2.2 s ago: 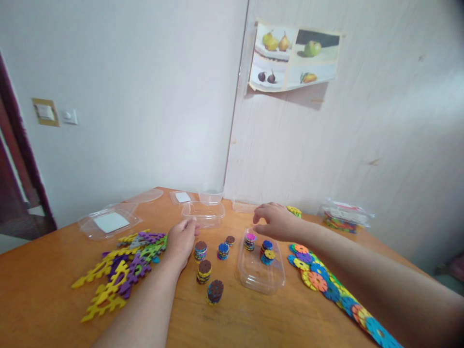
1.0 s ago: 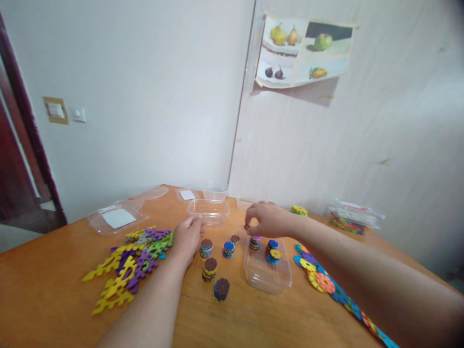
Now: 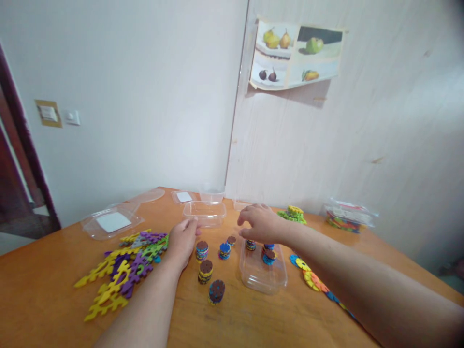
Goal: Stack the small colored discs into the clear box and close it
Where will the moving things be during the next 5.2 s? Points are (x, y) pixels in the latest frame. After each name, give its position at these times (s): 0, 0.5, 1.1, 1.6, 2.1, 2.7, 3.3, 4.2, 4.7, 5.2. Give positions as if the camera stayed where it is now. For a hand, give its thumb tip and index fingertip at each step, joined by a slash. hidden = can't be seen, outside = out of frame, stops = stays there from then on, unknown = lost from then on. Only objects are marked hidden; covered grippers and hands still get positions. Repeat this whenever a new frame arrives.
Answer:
brown disc: (231, 240) (230, 239) (257, 234) (268, 244) (268, 247) (268, 247) hidden hidden hidden hidden
yellow disc: hidden hidden (231, 239) (231, 239) (231, 239) (231, 239) (230, 239) (269, 239) (269, 246) hidden
right hand: (243, 234)/(240, 226) (231, 247)/(231, 238) (259, 240)/(258, 237) (272, 247)/(263, 249) (272, 252)/(265, 253) (262, 237)/(256, 236) (232, 246)/(231, 237) (274, 246)/(267, 237) (265, 239)/(259, 227) (232, 244)/(229, 235)

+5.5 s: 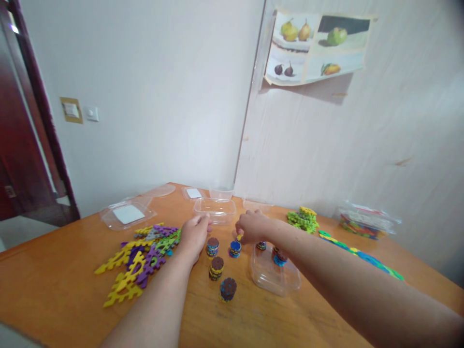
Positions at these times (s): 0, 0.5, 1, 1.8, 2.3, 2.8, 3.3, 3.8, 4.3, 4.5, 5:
yellow disc: (239, 237) (274, 240) (283, 255) stops
blue disc: hidden (241, 238) (241, 238) (239, 236) (277, 234) (278, 237) (280, 240) (281, 243) hidden hidden hidden
right hand: (242, 243)/(239, 235) (278, 247)/(272, 239) (274, 238)/(269, 233) (242, 241)/(240, 236) (280, 240)/(275, 234) (278, 248)/(269, 227) (278, 246)/(268, 223) (279, 256)/(265, 224) (248, 238)/(243, 229) (244, 244)/(240, 234) (240, 238)/(238, 231)

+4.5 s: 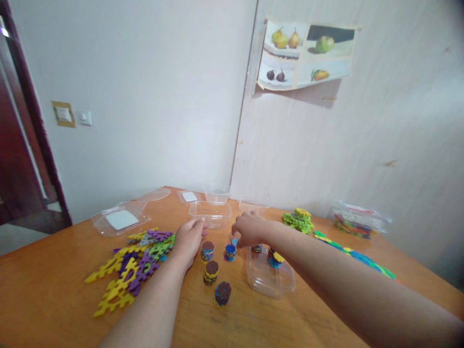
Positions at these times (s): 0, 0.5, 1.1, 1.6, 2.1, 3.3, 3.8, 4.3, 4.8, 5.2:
light blue disc: (235, 241) (234, 236) (276, 248) (277, 256) stops
orange disc: hidden hidden (235, 241) (235, 241) (234, 240) (275, 246) (275, 246) (275, 246) (275, 246) hidden
pink disc: hidden hidden hidden hidden hidden (235, 241) (235, 241) (234, 240) (267, 234) (276, 245)
right hand: (239, 247)/(235, 237) (236, 241)/(233, 235) (280, 255)/(273, 249) (259, 238)/(254, 232) (238, 247)/(236, 239) (277, 238)/(270, 230) (238, 243)/(237, 236) (235, 247)/(236, 240) (269, 239)/(266, 233) (282, 239)/(274, 242)

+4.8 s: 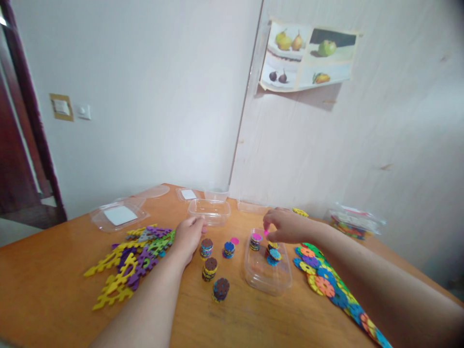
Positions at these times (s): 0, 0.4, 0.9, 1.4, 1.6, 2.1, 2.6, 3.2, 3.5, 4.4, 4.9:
pink disc: (266, 233) (274, 243) (274, 243) (275, 244) (275, 244) (275, 244) (275, 244) (275, 244) (275, 244) (275, 239) (275, 240)
pink disc: (235, 241) (235, 241) (235, 241) (235, 241) (235, 241) (233, 239) (232, 237) (234, 234) (241, 230) (276, 252) (276, 252)
right hand: (268, 237)/(264, 231) (280, 238)/(272, 241) (278, 241)/(272, 243) (269, 236)/(264, 234) (253, 234)/(248, 231) (236, 246)/(234, 238) (234, 245)/(234, 240) (238, 245)/(232, 240) (243, 230)/(242, 231) (282, 247)/(275, 248) (282, 246)/(275, 250)

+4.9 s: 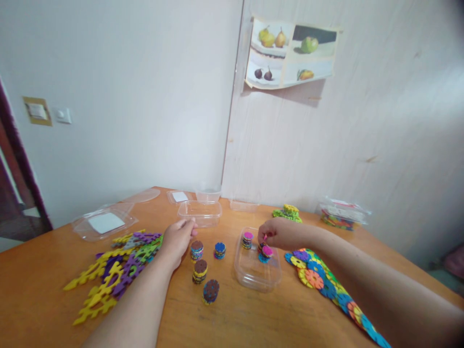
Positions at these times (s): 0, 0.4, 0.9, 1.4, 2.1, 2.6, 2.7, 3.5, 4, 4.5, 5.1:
brown disc: (196, 246) (196, 246) (196, 246) (196, 246) (196, 246) (196, 246) (196, 244) (196, 231) (255, 244) (255, 258) (255, 258)
left hand: (196, 219)/(197, 228) (197, 218)/(197, 227) (201, 221)/(197, 230) (203, 224)/(197, 232) (195, 230)/(187, 234) (199, 245)/(194, 239) (196, 250)/(192, 241) (196, 243)/(197, 237) (250, 250)/(253, 249) (250, 242)/(251, 243) (204, 246)/(202, 241)
right hand: (271, 243)/(265, 247) (289, 281)/(307, 300) (289, 309)/(297, 326) (287, 300)/(292, 315) stops

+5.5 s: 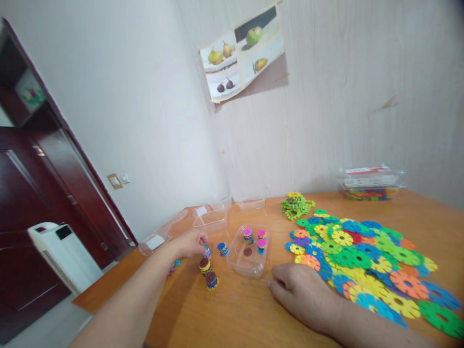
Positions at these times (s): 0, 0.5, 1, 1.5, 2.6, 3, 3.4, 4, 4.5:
light blue disc: (205, 246) (209, 236) (247, 243) hidden (245, 250) (245, 250) (245, 250) hidden hidden
blue disc: (222, 246) (222, 246) hidden hidden (222, 244) (221, 235) (246, 239) hidden hidden
left hand: (205, 253)/(207, 246) (208, 242)/(211, 238) (246, 249)/(250, 248) (245, 251)/(252, 256) (221, 250)/(224, 244) (220, 240)/(224, 236) (244, 245)/(247, 244) (244, 248)/(249, 251) (241, 247)/(246, 252)

